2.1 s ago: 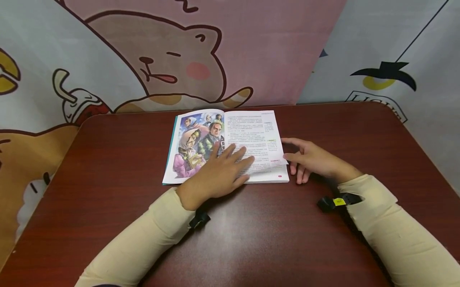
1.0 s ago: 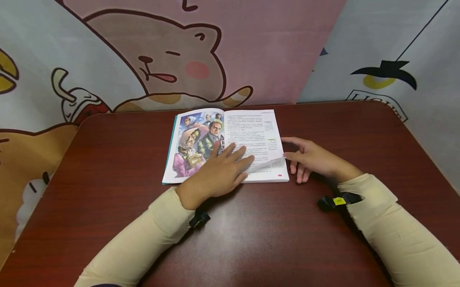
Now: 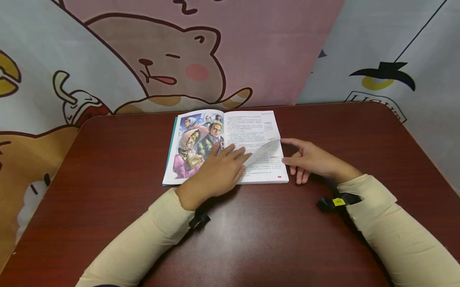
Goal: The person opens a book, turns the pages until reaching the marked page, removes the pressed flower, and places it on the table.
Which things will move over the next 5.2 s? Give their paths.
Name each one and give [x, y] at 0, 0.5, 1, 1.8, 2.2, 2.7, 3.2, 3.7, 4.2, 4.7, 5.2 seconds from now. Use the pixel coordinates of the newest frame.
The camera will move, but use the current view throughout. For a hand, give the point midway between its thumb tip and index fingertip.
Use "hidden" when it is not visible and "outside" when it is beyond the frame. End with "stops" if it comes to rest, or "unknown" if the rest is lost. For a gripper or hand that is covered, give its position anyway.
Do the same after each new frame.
left hand: [253, 160] [251, 158] [249, 147] [249, 148] [253, 154] [251, 152] [249, 158] [249, 164] [250, 162] [247, 160] [245, 159]

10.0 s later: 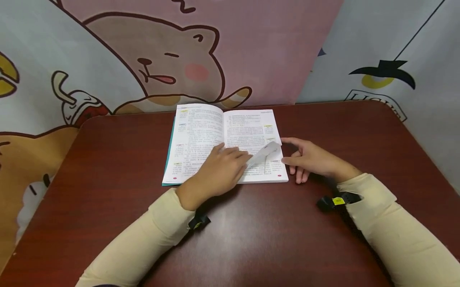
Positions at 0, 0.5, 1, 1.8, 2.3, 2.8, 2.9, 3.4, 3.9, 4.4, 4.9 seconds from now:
left hand: [254, 162] [257, 149] [253, 154] [249, 154] [244, 154] stops

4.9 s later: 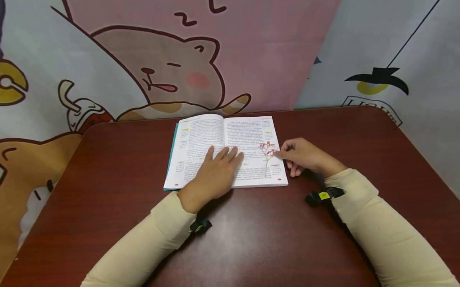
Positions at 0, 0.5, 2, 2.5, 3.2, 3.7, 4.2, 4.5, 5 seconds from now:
pressed pink flower sprig: [268, 154] [271, 153] [282, 149] [294, 152] [296, 152] [295, 153] [293, 154] [290, 150] [290, 150]
right hand: [283, 156] [284, 157] [294, 149] [307, 148] [308, 150] [307, 152] [307, 150] [302, 152] [291, 161]

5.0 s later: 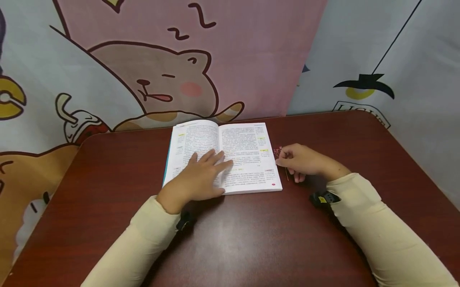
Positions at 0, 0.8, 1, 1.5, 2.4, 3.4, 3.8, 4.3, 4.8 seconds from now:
paperback book with teal and white cover: [220, 158] [220, 157] [220, 157] [222, 155] [235, 153] [243, 150] [245, 150] [247, 154] [248, 154]
left hand: [234, 176] [225, 180] [224, 179] [217, 170] [222, 163] [249, 155] [253, 169] [250, 176] [253, 183]

